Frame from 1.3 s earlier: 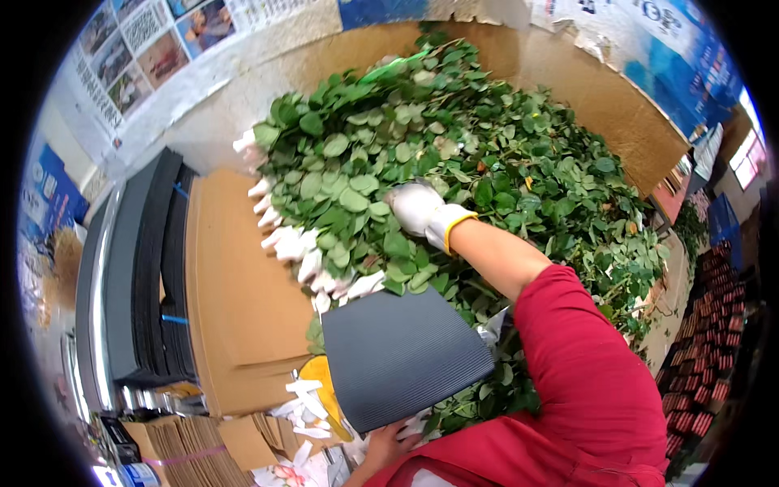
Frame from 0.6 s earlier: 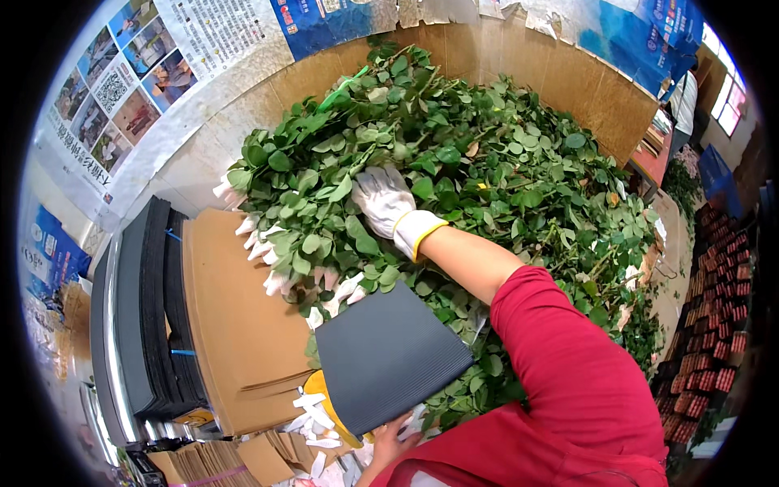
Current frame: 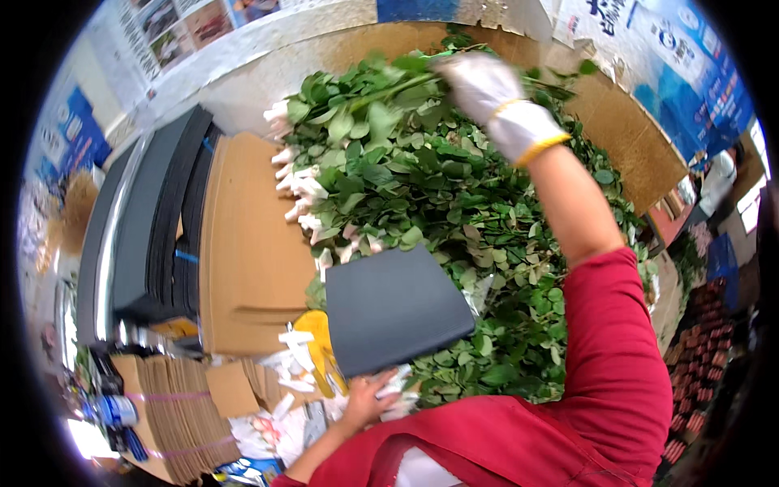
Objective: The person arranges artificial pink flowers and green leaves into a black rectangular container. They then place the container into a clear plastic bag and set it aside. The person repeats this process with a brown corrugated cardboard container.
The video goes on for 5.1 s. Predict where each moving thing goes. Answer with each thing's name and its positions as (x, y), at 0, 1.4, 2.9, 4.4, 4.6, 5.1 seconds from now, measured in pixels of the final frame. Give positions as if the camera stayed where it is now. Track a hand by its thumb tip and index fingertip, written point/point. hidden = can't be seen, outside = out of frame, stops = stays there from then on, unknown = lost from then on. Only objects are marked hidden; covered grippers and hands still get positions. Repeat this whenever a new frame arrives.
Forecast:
pink roses with leafy stems: (396, 95) (433, 392) (432, 395) (408, 382) stops
left hand: (398, 397)/(395, 372) (373, 372)/(371, 369) (339, 427)/(328, 403) (405, 391)/(399, 372) (400, 391)/(397, 367) (402, 419)/(406, 396)
right hand: (460, 73)/(442, 67) (443, 392)/(412, 378) (442, 391)/(409, 377) (419, 360)/(412, 352) (420, 356)/(409, 348) (442, 395)/(446, 390)

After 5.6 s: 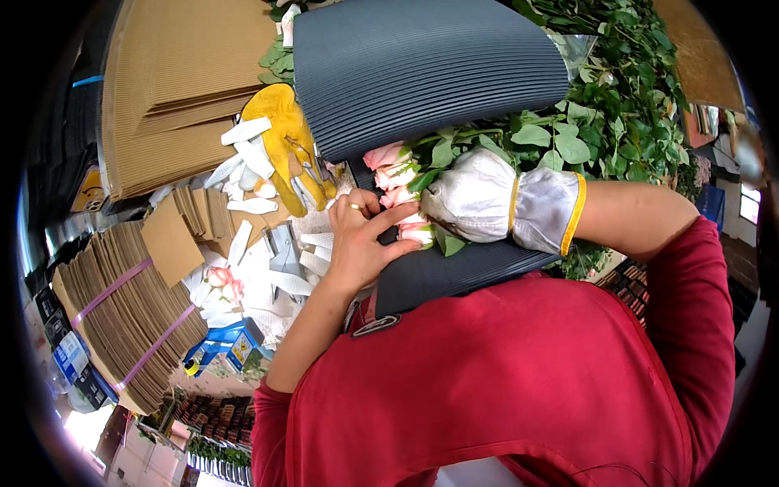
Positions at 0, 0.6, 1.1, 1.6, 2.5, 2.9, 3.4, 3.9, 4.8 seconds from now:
black corrugated wrapping sheet: (424, 85) (424, 85) (424, 85) (432, 71) (423, 158) (453, 83) (452, 94) (460, 126) (442, 104)
pink roses with leafy stems: (420, 189) (425, 185) (406, 191) (460, 180) hidden hidden hidden hidden hidden
small brown cardboard square: (172, 240) (172, 240) (172, 240) (172, 240) (172, 240) (172, 240) (371, 210) (421, 191) (419, 184)
left hand: (414, 244)/(412, 210) (411, 226)/(400, 186) (397, 190)/(401, 152) (325, 221)/(331, 201) (384, 245)/(399, 229) (403, 252)/(409, 233) (391, 255)/(402, 238) (373, 264)/(401, 250) (411, 247)/(417, 197)
right hand: (447, 215)/(448, 208) (467, 223)/(473, 218) (417, 195)/(423, 181) outside (453, 248)/(409, 209) (256, 293)/(233, 274) (435, 226)/(418, 205) (448, 214)/(477, 210) (480, 197)/(458, 172)

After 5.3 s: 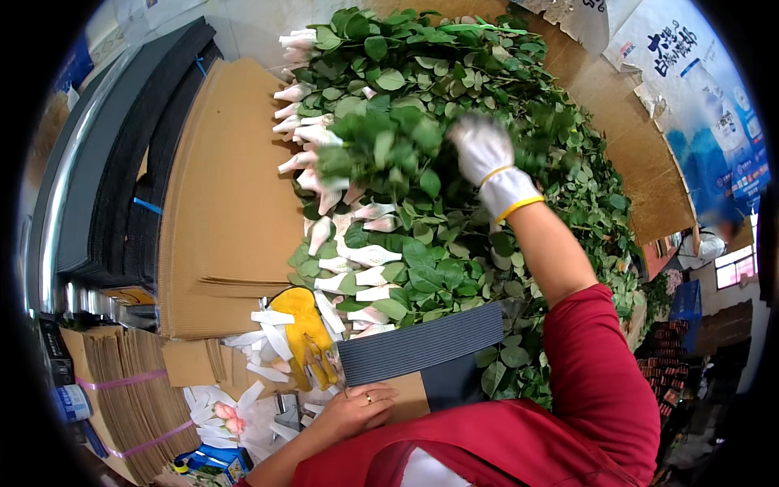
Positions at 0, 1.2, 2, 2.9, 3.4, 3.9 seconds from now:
black corrugated wrapping sheet: (432, 359) (430, 351) (428, 372) (429, 353) (419, 332) (419, 332)
small brown cardboard square: (405, 396) (400, 385) (395, 392) (396, 377) stops
pink rose with leafy stem: (396, 144) (416, 130) (557, 355) (433, 411) stops
pair of pink roses with leafy stems: hidden hidden hidden (417, 165) (504, 122) (518, 352)
left hand: (386, 415)/(393, 403) (386, 413)/(391, 402) (363, 385)/(371, 375) (387, 432)/(401, 420) (385, 425)/(394, 405) (370, 421)/(378, 400)
right hand: (467, 139)/(459, 130) (497, 118)/(492, 111) (608, 335)/(608, 335) (500, 186)/(492, 169) (557, 156)/(546, 126) (602, 337)/(593, 300)

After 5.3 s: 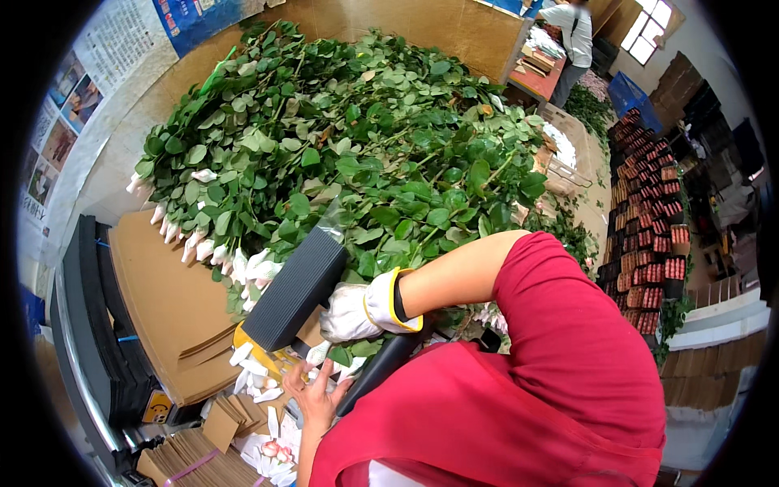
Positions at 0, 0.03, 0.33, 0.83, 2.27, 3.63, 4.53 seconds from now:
pair of pink roses with leafy stems: (351, 347) (351, 347) (375, 317) stops
bunch of pink roses with leaves: hidden hidden hidden hidden hidden outside (349, 320)
left hand: (344, 378)/(323, 363) (342, 377)/(321, 362) (347, 372)/(338, 363) (361, 376)/(353, 367) (255, 267)/(253, 256) (331, 363)/(322, 350) (359, 363)/(332, 340)
right hand: (348, 330)/(338, 326) (348, 330)/(337, 325) (425, 279)/(420, 273) (315, 218)/(312, 215) unknown

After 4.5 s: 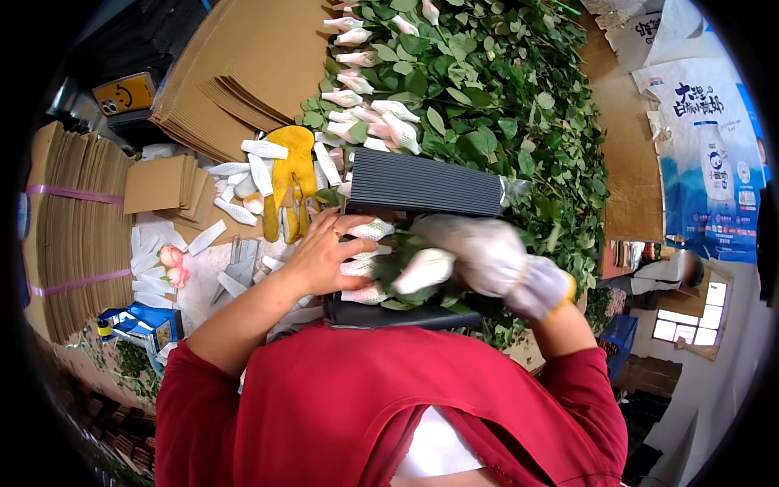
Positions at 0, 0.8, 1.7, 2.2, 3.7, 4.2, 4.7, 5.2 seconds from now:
pair of pink roses with leafy stems: (383, 258) (383, 258) (383, 258) (383, 258) (355, 261) stops
bunch of pink roses with leaves: (432, 262) (405, 276) (397, 281) (395, 280) (423, 285) (405, 263) (394, 219) (374, 219)
left hand: (361, 284)/(376, 245) (351, 220)/(349, 222) (345, 307)/(349, 294) (343, 297)/(350, 273) (357, 276)/(372, 241) (363, 278)/(370, 247) (362, 256)/(371, 224) (361, 264)/(376, 236)
right hand: (451, 255)/(425, 227) (415, 281)/(396, 252) (409, 278)/(405, 266) (407, 277)/(397, 254) (437, 270)/(426, 252) (406, 262)/(396, 237) (412, 229)/(424, 226) (393, 230)/(401, 227)

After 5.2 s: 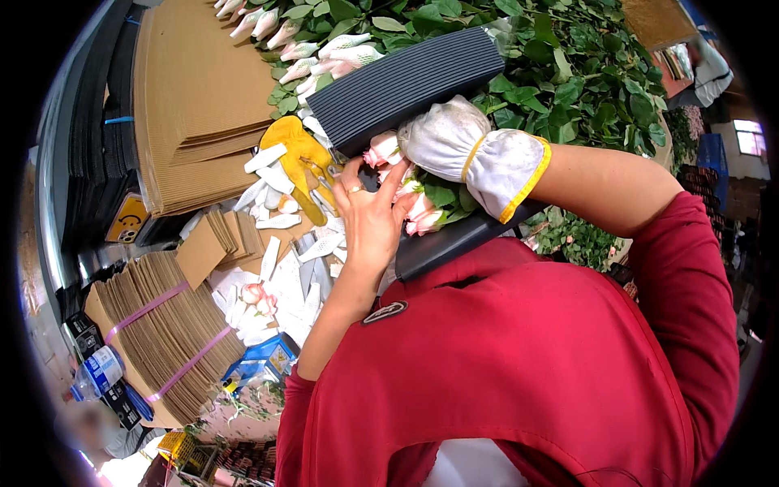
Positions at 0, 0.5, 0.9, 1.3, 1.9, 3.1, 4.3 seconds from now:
black corrugated wrapping sheet: (408, 93) (408, 93) (408, 93) (408, 93) (408, 93) (414, 95) (434, 106)
bunch of pink roses with leaves: (392, 149) (408, 141) (408, 141) (408, 141) (398, 147) hidden hidden
small brown cardboard square: (201, 252) (201, 252) (201, 252) (201, 252) (201, 252) (201, 252) (429, 168)
left hand: (409, 197)/(403, 163) (393, 202)/(383, 160) (413, 214)/(403, 188) (423, 212)/(409, 180) (427, 220)/(416, 182) (384, 141)/(378, 144) (382, 171)/(368, 180)
right hand: (418, 146)/(425, 139) (472, 166)/(438, 121) (453, 193)/(452, 182) (460, 189)/(466, 180) (422, 150)/(404, 143) (383, 195)/(338, 171) (430, 162)/(455, 165)

